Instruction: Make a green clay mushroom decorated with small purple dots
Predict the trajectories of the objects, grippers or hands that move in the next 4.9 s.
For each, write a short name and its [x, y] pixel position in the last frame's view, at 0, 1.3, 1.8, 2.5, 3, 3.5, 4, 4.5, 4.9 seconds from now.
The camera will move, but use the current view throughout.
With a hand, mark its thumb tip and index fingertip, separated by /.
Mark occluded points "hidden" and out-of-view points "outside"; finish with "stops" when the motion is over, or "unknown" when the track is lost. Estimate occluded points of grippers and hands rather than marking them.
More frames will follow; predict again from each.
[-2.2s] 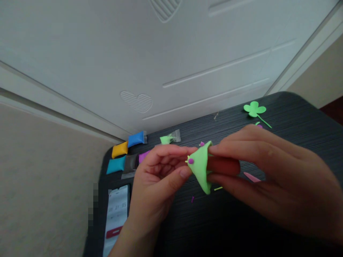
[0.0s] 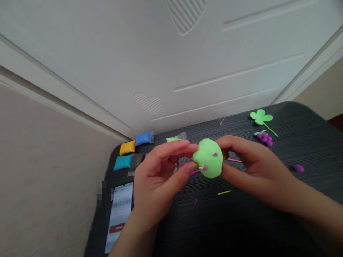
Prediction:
green clay mushroom with brown stem: [209, 158] [206, 138] [204, 142] [204, 144] stops
pink plastic clay knife: [264, 188] [264, 188] [264, 188] [264, 188] [264, 188] [264, 188] [264, 188] [264, 184] [261, 177]
short thin purple clay strip: [196, 202] [196, 202] [196, 202] [196, 202] [198, 204] hidden hidden hidden [199, 193]
left hand: [195, 165]/[189, 144] [179, 144]/[178, 137] [178, 144]/[178, 137] [204, 166]/[202, 162] [199, 211]/[198, 201] [198, 203]/[201, 201] [196, 212]/[201, 202] [195, 211]/[201, 202] [197, 208]/[199, 193]
right hand: [218, 168]/[206, 154] [208, 143]/[211, 141] [209, 144]/[213, 141] [249, 124]/[245, 121] outside/[324, 92] [222, 160]/[213, 155] [232, 183]/[227, 178] [271, 196]/[265, 188] [268, 186]/[264, 181]

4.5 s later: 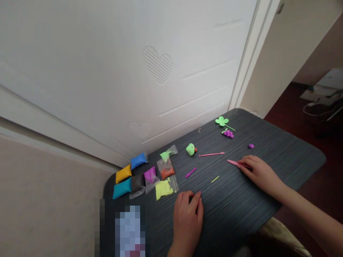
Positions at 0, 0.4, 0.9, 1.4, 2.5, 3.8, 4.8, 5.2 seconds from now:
pink plastic clay knife: [238, 164] [236, 161] [236, 161] [237, 160] hidden [233, 160] [212, 159] [211, 169]
thin yellow-green clay strip: [215, 179] [215, 179] [215, 179] [215, 179] [215, 170] stops
left hand: [199, 201]/[201, 193] [199, 199]/[198, 187] [199, 199]/[197, 187] [202, 200]/[200, 187] [204, 201]/[201, 187] [203, 201]/[202, 188] [203, 195]/[203, 192] [205, 185]/[205, 185]
right hand: [241, 167]/[237, 165] [238, 163]/[236, 161] [238, 165]/[237, 162] [237, 164]/[236, 159] [218, 172]/[216, 171] [234, 167]/[235, 164] [216, 161]/[212, 157] [215, 171]/[210, 168]

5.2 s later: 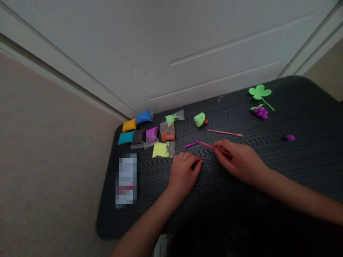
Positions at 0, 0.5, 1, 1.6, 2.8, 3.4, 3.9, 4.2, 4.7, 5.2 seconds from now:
pink plastic clay knife: [215, 148] [206, 161] [206, 162] [207, 162] [206, 162] [216, 142] [216, 144] [215, 145] [213, 146] [212, 149]
left hand: [201, 163]/[201, 162] [200, 164]/[200, 161] [200, 163]/[200, 163] [200, 163]/[199, 162] [196, 160]/[198, 157] [183, 151]/[184, 158] [182, 152]/[184, 156] [180, 149]/[182, 156] [180, 151]/[182, 157] [182, 152]/[184, 159]
right hand: [218, 153]/[213, 148] [216, 169]/[208, 163] [217, 171]/[210, 168] [218, 172]/[210, 168] [216, 171]/[206, 165] [222, 149]/[217, 145] [222, 151]/[217, 146] [221, 152]/[216, 146] [220, 154]/[215, 148] [219, 155]/[213, 151]

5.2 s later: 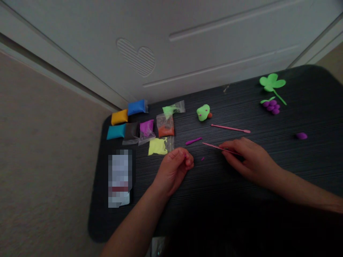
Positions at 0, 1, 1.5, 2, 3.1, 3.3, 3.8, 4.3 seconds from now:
pink plastic clay knife: [219, 147] [208, 161] [207, 160] [206, 160] [210, 150] [216, 142] [230, 134] [242, 125]
left hand: [185, 151]/[187, 159] [203, 164]/[204, 162] [203, 165]/[204, 162] [201, 166]/[204, 161] [199, 160]/[198, 160] [202, 157]/[201, 157] [207, 155]/[207, 155] [201, 152]/[200, 153]
right hand: [226, 155]/[220, 149] [222, 177]/[211, 162] [222, 176]/[211, 162] [221, 178]/[210, 163] [224, 164]/[212, 150] [228, 154]/[216, 142] [235, 145]/[226, 131] [245, 132]/[235, 122]

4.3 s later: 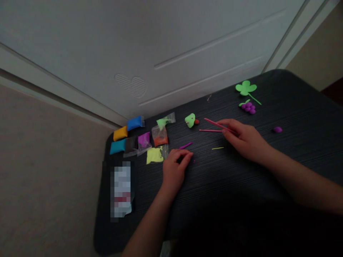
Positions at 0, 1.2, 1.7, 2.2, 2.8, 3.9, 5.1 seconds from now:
pink plastic clay knife: [221, 126] [216, 136] stops
left hand: [191, 155]/[191, 156] [179, 153]/[179, 146] [182, 156]/[181, 146] [184, 158]/[179, 147] [178, 152]/[180, 147] [181, 156]/[180, 147] [175, 155]/[175, 148]
right hand: [224, 133]/[216, 125] [220, 139]/[216, 136] [220, 140]/[215, 136] [220, 141]/[214, 136] [219, 141]/[213, 137] stops

